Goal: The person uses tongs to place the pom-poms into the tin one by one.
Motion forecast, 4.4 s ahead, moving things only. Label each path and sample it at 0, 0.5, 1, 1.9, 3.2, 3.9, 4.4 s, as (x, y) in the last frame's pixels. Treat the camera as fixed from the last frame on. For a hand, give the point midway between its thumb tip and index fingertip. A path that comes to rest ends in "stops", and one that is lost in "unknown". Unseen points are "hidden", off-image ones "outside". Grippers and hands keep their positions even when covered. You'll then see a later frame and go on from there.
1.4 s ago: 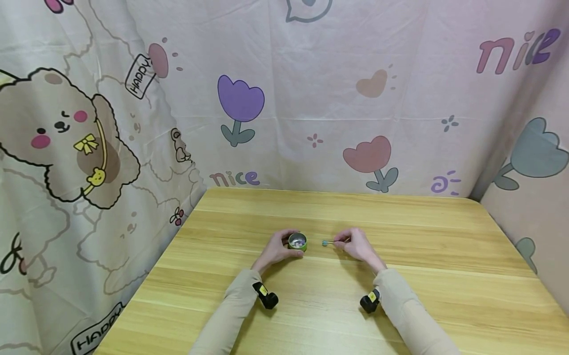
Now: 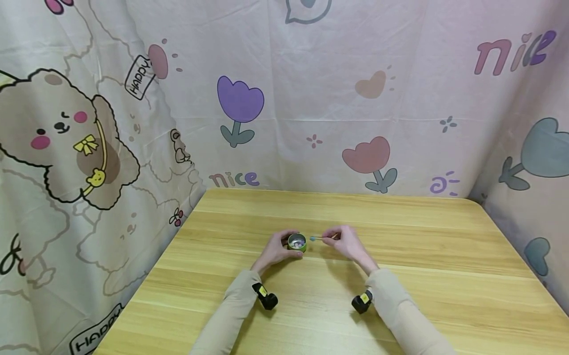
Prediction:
small thin tongs: (323, 238) (318, 237) (314, 238) (313, 238) (345, 242) (348, 244) (349, 244)
right hand: (318, 242) (312, 242) (309, 242) (308, 242) (344, 248) (348, 249) (349, 250)

